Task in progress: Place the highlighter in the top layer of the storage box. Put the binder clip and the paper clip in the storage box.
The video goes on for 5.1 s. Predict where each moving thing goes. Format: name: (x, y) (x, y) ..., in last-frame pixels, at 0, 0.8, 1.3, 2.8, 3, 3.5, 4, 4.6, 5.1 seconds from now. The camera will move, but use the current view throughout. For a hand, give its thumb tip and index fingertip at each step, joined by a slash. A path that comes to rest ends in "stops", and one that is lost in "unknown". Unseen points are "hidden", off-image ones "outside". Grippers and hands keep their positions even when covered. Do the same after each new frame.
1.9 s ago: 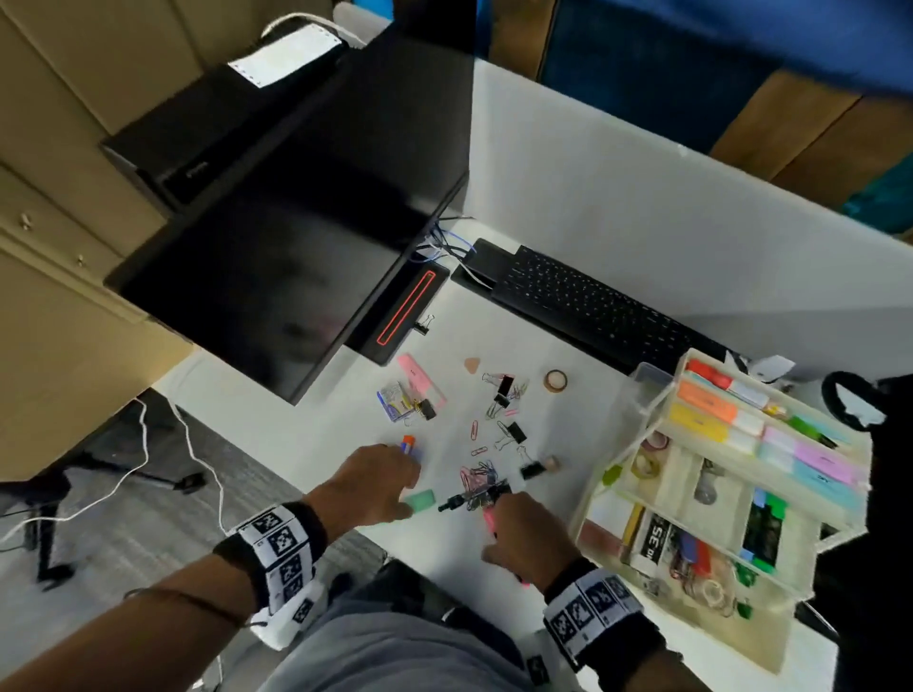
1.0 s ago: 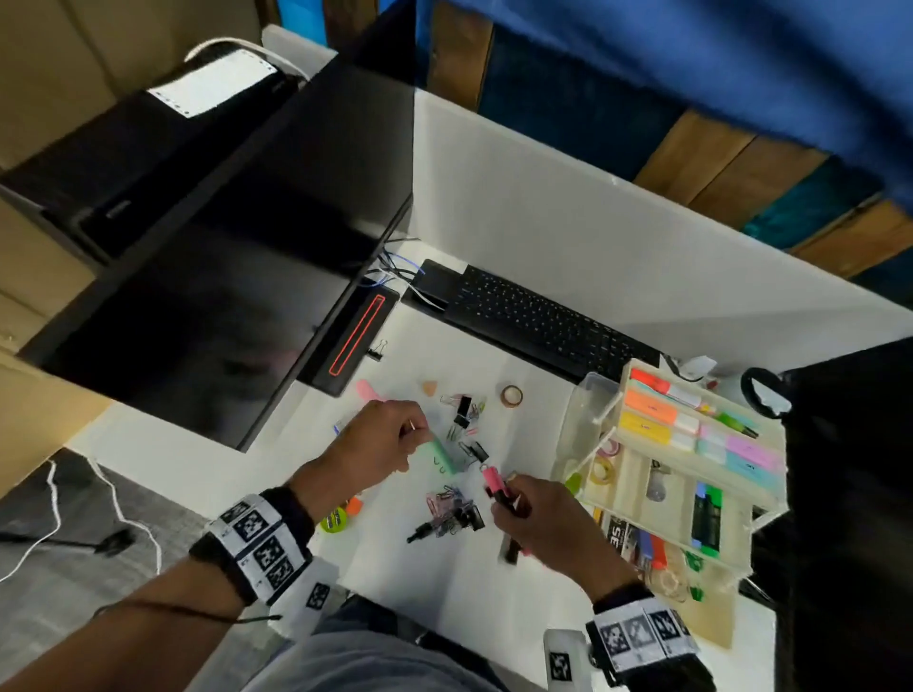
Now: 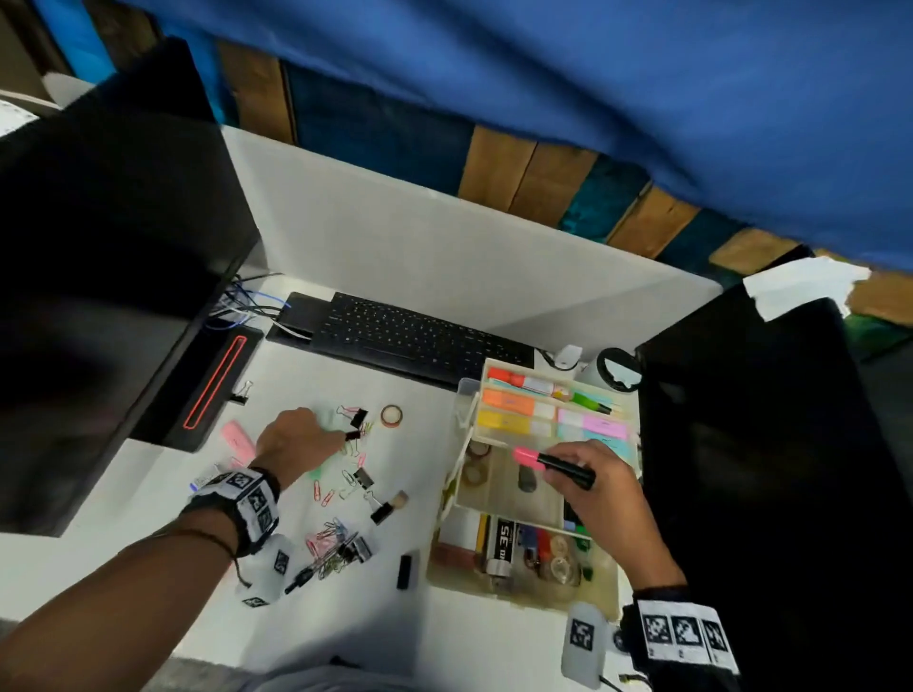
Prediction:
pastel green highlighter: (320, 445) (489, 373) (546, 375) (518, 441) (516, 439) (509, 435) stops
black highlighter with pink cap: (553, 465) (644, 484) (638, 517) hidden hidden (602, 495) stops
pastel pink highlighter: (238, 441) (238, 441) (238, 441) (238, 441) (238, 441) (238, 441) (238, 441) (238, 449) (304, 420)
small blue staple box: (210, 478) (210, 478) (210, 478) (210, 478) (210, 478) (210, 478) (210, 478) (221, 489) (238, 466)
left hand: (348, 432)/(314, 439) (488, 378)/(490, 388) (545, 385)/(555, 368) (507, 446)/(517, 438) (491, 464)/(524, 447) (367, 450)/(381, 434) (168, 542)/(182, 512) (219, 502)/(206, 483) (244, 484)/(231, 464)
right hand: (545, 475)/(543, 466) (643, 499)/(652, 476) (628, 521)/(634, 515) (558, 459)/(561, 444) (544, 460)/(550, 441) (506, 444)/(511, 431) (278, 471)/(278, 462) (244, 464)/(261, 459) (307, 430)/(312, 419)

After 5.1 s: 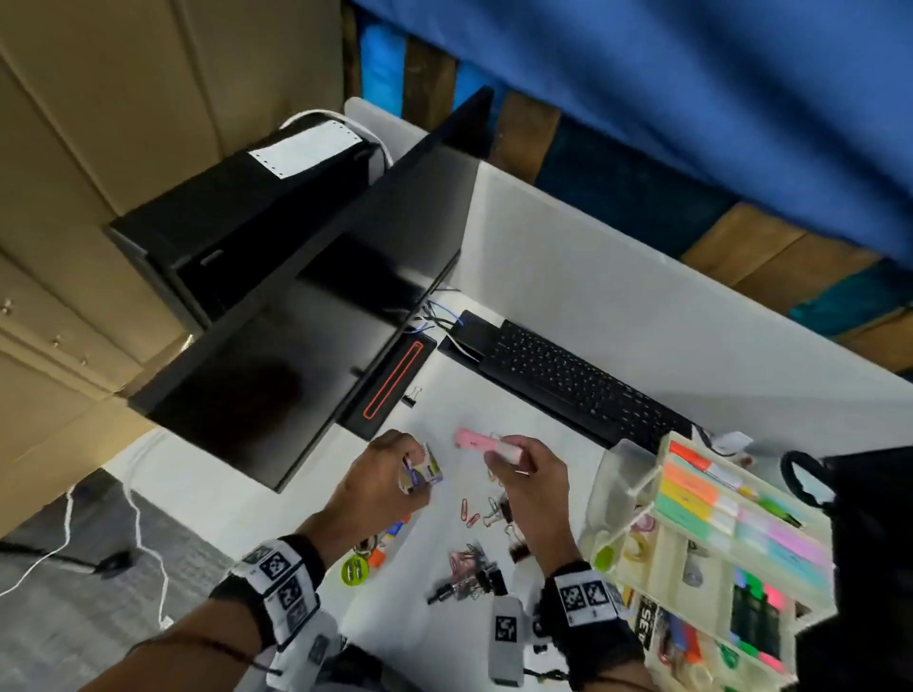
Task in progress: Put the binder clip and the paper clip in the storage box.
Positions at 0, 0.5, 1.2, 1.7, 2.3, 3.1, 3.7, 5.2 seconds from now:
pastel pink highlighter: (488, 445) (767, 521) (762, 560) (770, 564) (778, 573) stops
small blue staple box: (419, 471) (628, 525) (689, 596) (703, 621) (716, 617) (739, 605) (709, 583) (706, 565)
left hand: (429, 491)/(419, 468) (632, 550)/(636, 524) (695, 616)/(707, 598) (717, 646)/(725, 622) (733, 635)/(747, 632) (712, 607)/(727, 577) (697, 590)/(714, 566) (367, 540)/(373, 507)
right hand: (492, 457)/(500, 448) (782, 520)/(818, 505) (778, 573)/(753, 545) (786, 580)/(778, 571) (734, 637)/(738, 615) (746, 641)/(757, 611) (718, 618)/(714, 595) (538, 492)/(535, 472)

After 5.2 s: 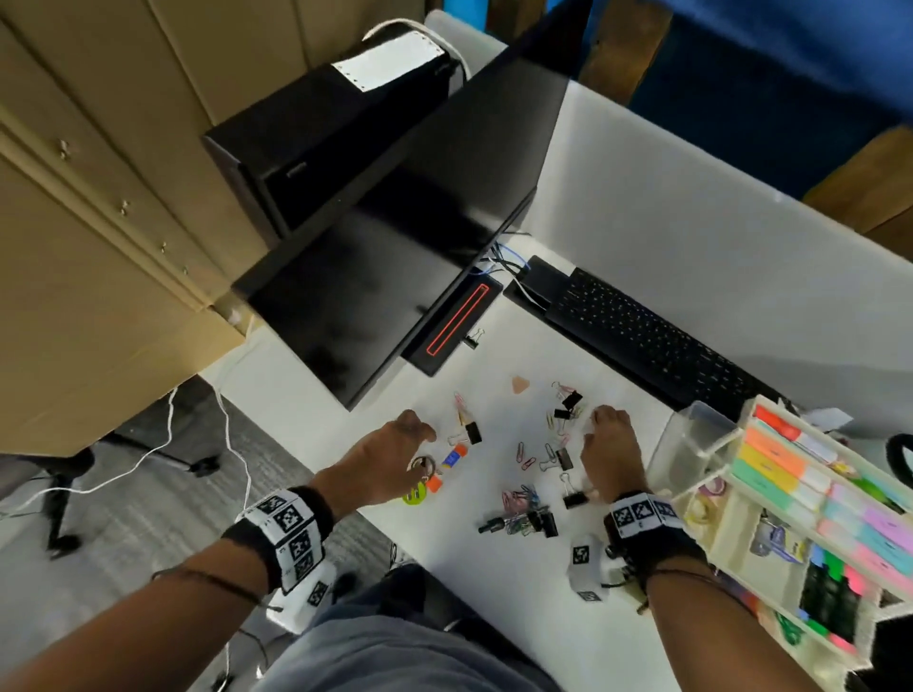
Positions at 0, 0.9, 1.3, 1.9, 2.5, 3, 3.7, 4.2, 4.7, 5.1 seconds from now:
orange and blue glue stick: (447, 465) (469, 458) (632, 503) (653, 593) (654, 604) (658, 607) (648, 601) stops
brown tape roll: hidden (607, 481) (836, 597) outside (822, 596) (783, 569) (696, 524) stops
black binder clip: (472, 432) (472, 432) (472, 432) (472, 432) (472, 432) (472, 432) (472, 432) (472, 432) (476, 446) (479, 454)
left hand: (424, 466)/(431, 437) (469, 473)/(452, 462) (633, 520)/(620, 517) (640, 582)/(647, 583) (640, 586)/(649, 599) (661, 584)/(667, 592) (568, 515)/(581, 517) (436, 452)/(450, 441) (382, 483)/(418, 452) (388, 492)/(436, 472)
right hand: (596, 444)/(594, 424) (604, 486)/(593, 472) (837, 612)/(826, 587) (906, 649)/(902, 626) (816, 603)/(812, 592) (778, 587)/(774, 574) (697, 539)/(689, 536) (551, 468)/(544, 458) (474, 460)/(468, 445) (485, 463)/(479, 455)

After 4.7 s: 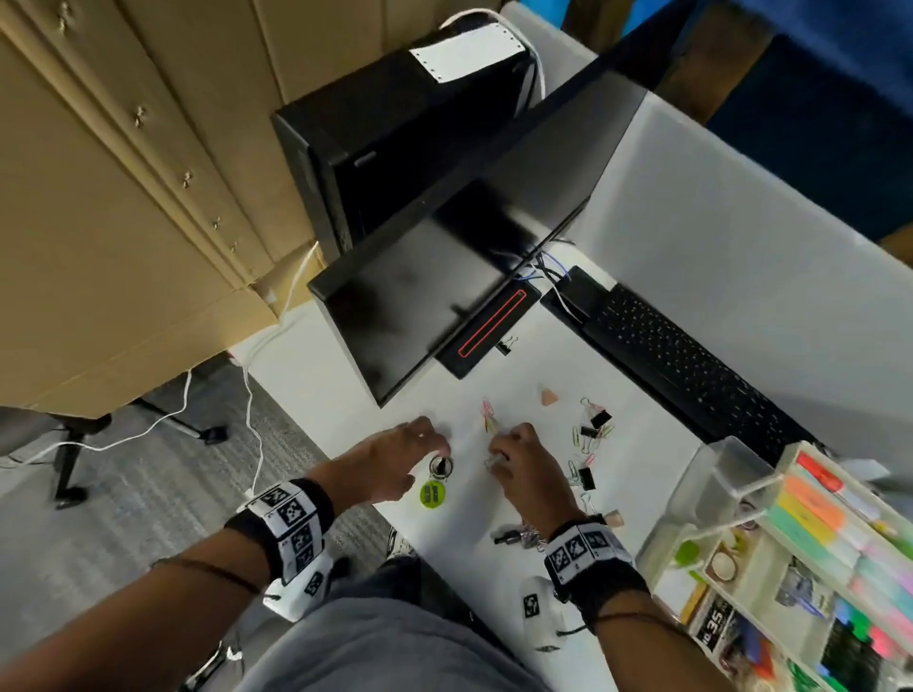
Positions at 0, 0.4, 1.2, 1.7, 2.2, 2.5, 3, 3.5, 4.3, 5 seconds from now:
dark green tape roll: (441, 465) (441, 458) (443, 445) (532, 465) (584, 480) (570, 475) (648, 503) (736, 575) (733, 571) (727, 570)
round lime green sharpener: (432, 494) (432, 494) (463, 500) (621, 555) (659, 613) (701, 616) (802, 625) (820, 646) (801, 615) (799, 617)
black binder clip: (499, 455) (501, 463) (545, 458) stops
left hand: (404, 483)/(443, 455) (408, 492)/(458, 478) (449, 460)/(457, 435) (536, 481)/(549, 464) (611, 498)/(590, 477) (594, 494)/(579, 464) (654, 527)/(665, 498) (745, 596)/(747, 583) (731, 587)/(732, 581) (541, 458)/(558, 442)
right hand: (497, 470)/(491, 453) (507, 474)/(503, 465) (463, 519)/(465, 490) (608, 575)/(622, 545) (645, 631)/(664, 604) (691, 636)/(715, 605) (785, 641)/(811, 618) (810, 658)/(827, 650) (806, 637)/(807, 634) (634, 514)/(631, 497)

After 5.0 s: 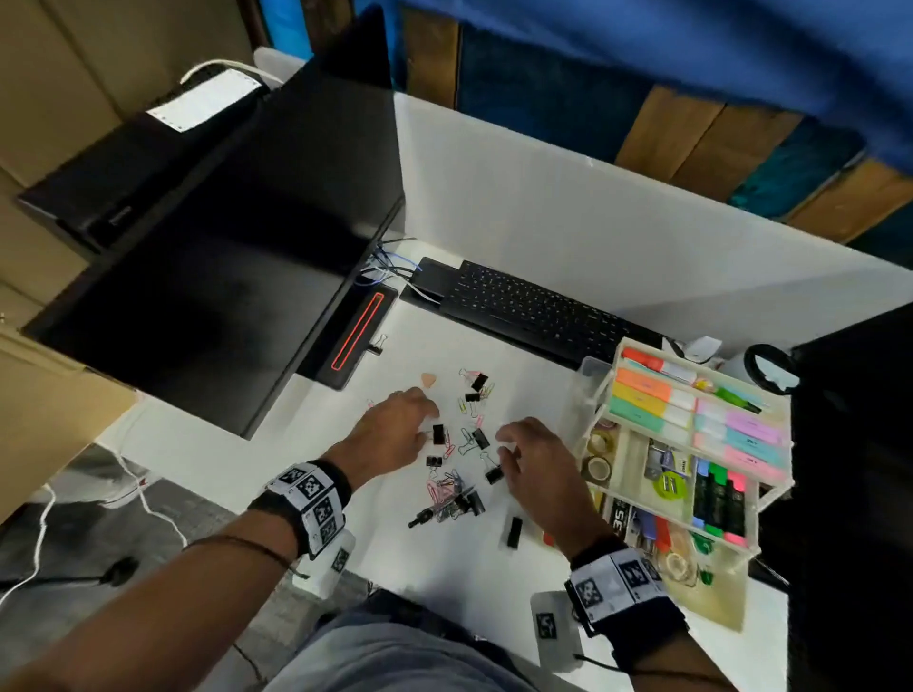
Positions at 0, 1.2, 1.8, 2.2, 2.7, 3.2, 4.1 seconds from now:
triangular peach eraser: (428, 380) (427, 381) (420, 393) (521, 431) (660, 476) hidden hidden
small beige eraser: hidden (507, 466) (510, 471) (647, 489) (690, 516) (681, 514) hidden
black and clear pen: (437, 509) (437, 509) (437, 509) (437, 509) (437, 509) (437, 509) (439, 489)
left hand: (421, 434)/(435, 414) (398, 407)/(422, 386) (409, 405)/(420, 405) (528, 445)/(531, 438) (658, 498)/(657, 500) (652, 501)/(652, 495) (386, 491)/(379, 422)
right hand: (504, 450)/(498, 437) (506, 477)/(506, 450) (521, 476)/(507, 467) (642, 495)/(636, 484) (689, 521)/(693, 523) (679, 517)/(676, 521) (468, 526)/(455, 493)

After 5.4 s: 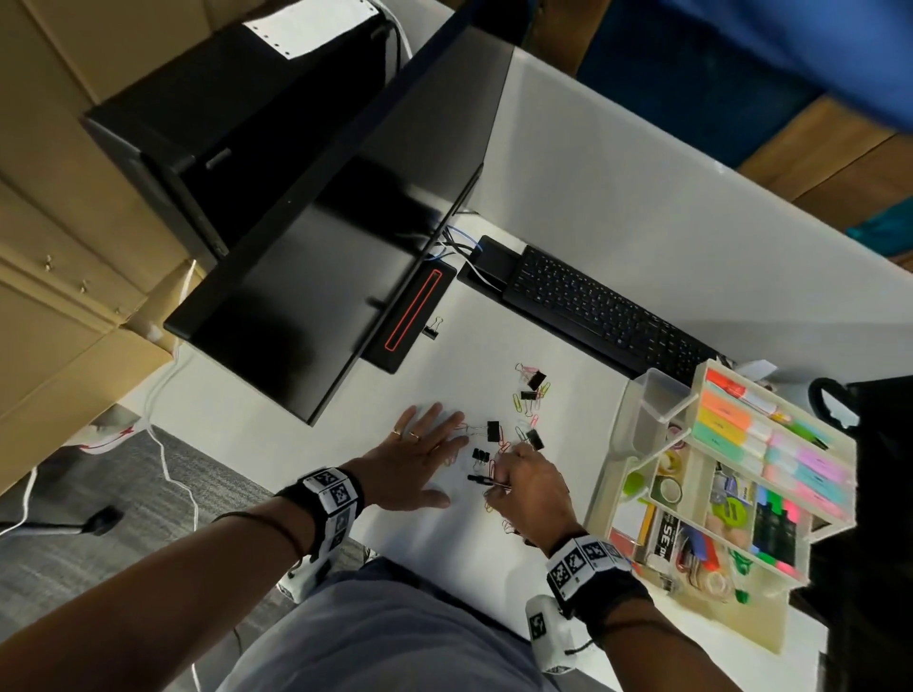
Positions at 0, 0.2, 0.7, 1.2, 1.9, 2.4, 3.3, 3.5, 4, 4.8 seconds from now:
black and clear pen: (494, 482) (506, 485) (536, 471) (562, 457) (559, 443) (555, 444) (834, 424) (831, 427) (813, 422) (822, 433)
left hand: (451, 501)/(463, 433) (453, 500)/(465, 433) (456, 506)/(490, 417) (465, 504)/(494, 399) (537, 456)/(516, 459) (558, 456)/(553, 449) (666, 470)/(670, 458) (655, 483)/(662, 473) (605, 494)/(612, 489) (527, 473)/(536, 462)
right hand: (499, 497)/(505, 492) (500, 494)/(515, 488) (525, 485)/(544, 483) (565, 460)/(566, 459) (557, 451)/(563, 445) (573, 454)/(558, 452) (830, 424)/(823, 416) (840, 433)/(829, 423) (822, 423)/(812, 415) (819, 433)/(814, 434)

